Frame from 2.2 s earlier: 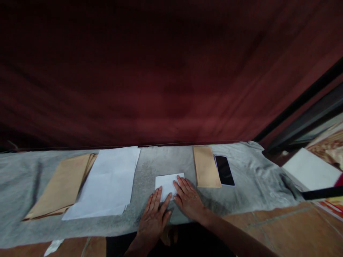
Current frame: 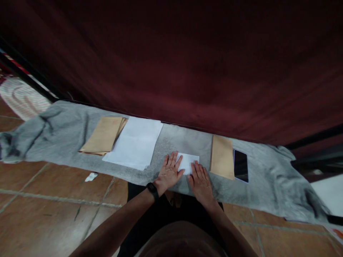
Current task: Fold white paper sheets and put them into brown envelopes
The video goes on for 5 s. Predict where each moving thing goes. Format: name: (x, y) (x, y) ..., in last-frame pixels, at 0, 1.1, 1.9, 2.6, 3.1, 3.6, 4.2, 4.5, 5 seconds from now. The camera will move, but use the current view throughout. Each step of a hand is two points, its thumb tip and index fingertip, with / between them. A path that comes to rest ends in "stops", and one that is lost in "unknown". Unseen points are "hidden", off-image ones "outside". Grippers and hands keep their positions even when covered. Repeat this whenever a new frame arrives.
left hand: (183, 171)/(182, 157) (175, 155)/(174, 156) (174, 157)/(173, 149) (185, 165)/(183, 154) (184, 166)/(180, 153) (182, 166)/(182, 154) (178, 169)/(176, 157) (178, 169)/(176, 157) (182, 165)/(182, 154)
right hand: (190, 177)/(191, 165) (200, 161)/(197, 162) (185, 165)/(187, 155) (187, 166)/(187, 155) (191, 166)/(196, 156) (186, 168)/(187, 158) (186, 168)/(188, 158) (185, 168)/(187, 158) (193, 159)/(190, 151)

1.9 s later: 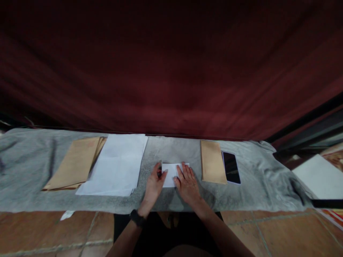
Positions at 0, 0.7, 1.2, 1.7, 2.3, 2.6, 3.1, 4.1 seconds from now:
left hand: (164, 173)/(161, 164) (177, 179)/(173, 167) (176, 180)/(170, 167) (174, 181)/(172, 167) (169, 185)/(166, 172) (170, 185)/(166, 172) (173, 180)/(172, 168) (163, 185)/(171, 177)
right hand: (176, 179)/(177, 167) (179, 179)/(178, 167) (183, 178)/(186, 166) (178, 182)/(177, 171) (178, 182)/(179, 170) (177, 183)/(177, 170) (184, 170)/(181, 162) (188, 181)/(182, 182)

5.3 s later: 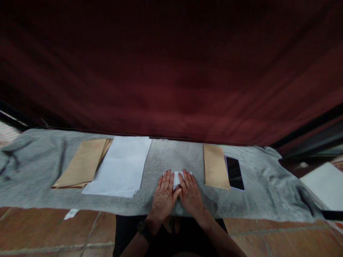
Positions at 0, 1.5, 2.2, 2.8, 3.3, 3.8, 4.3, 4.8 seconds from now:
left hand: (177, 189)/(174, 174) (166, 194)/(174, 183) (163, 175)/(165, 168) (164, 175)/(164, 167) (162, 184)/(165, 173) (193, 188)/(195, 173) (172, 185)/(174, 172) (173, 184)/(168, 172)
right hand: (180, 187)/(179, 175) (186, 193)/(187, 179) (192, 179)/(192, 168) (180, 184)/(181, 172) (180, 183)/(181, 171) (181, 186)/(177, 174) (179, 182)/(178, 171) (183, 184)/(185, 172)

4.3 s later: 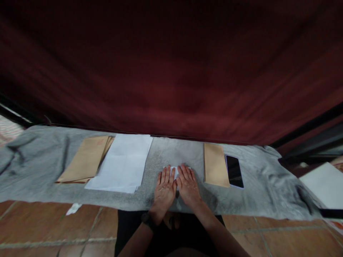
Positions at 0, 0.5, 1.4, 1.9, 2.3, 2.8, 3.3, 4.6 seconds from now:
left hand: (173, 182)/(174, 169) (174, 182)/(169, 169) (167, 175)/(170, 167) (166, 187)/(172, 184) (163, 189)/(172, 184) (177, 183)/(173, 169) (169, 192)/(173, 174) (164, 173)/(164, 165)
right hand: (180, 179)/(178, 169) (183, 182)/(186, 170) (190, 169)/(185, 170) (197, 187)/(188, 186) (180, 181)/(179, 170) (183, 182)/(184, 170) (183, 182)/(184, 170) (180, 181)/(181, 169)

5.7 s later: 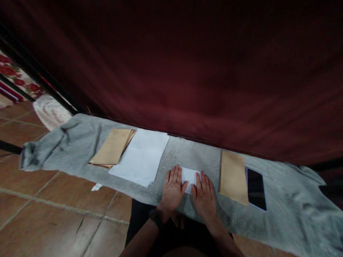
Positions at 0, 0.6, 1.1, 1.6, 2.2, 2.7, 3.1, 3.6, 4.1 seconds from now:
brown envelope: (112, 147) (112, 147) (112, 147) (112, 147) (112, 147) (111, 145) (107, 147) (168, 165) (172, 184)
left hand: (185, 182)/(181, 168) (187, 189)/(188, 175) (188, 190)/(189, 175) (187, 189)/(187, 175) (182, 190)/(181, 175) (121, 156)/(114, 155) (104, 156)/(103, 158) (158, 169)/(162, 166) (181, 206)/(175, 168)
right hand: (194, 187)/(197, 175) (194, 186)/(196, 174) (194, 189)/(198, 175) (195, 190)/(197, 177) (199, 183)/(199, 172) (196, 184)/(197, 173) (195, 183)/(195, 171) (178, 189)/(170, 175) (190, 190)/(181, 186)

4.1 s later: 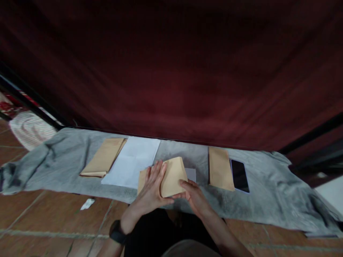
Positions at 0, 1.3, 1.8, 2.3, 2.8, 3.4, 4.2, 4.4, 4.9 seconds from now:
folded white paper sheet: (186, 178) (186, 178) (186, 178) (186, 178) (186, 178) (186, 178) (183, 177) (193, 170) (189, 182)
brown envelope: (163, 180) (178, 187) (178, 187) (177, 190) (180, 192) (179, 191) (150, 191) (149, 190) (150, 188)
left hand: (174, 200)/(165, 166) (177, 202)/(179, 174) (177, 203)/(181, 176) (178, 206)/(184, 179) (174, 203)/(183, 180) (174, 203)/(182, 179) (150, 199)/(144, 181) (151, 200)/(140, 181) (151, 196)/(141, 179)
right hand: (179, 181)/(172, 181) (197, 187)/(196, 187) (203, 187)/(196, 187) (192, 187)/(189, 185) unknown

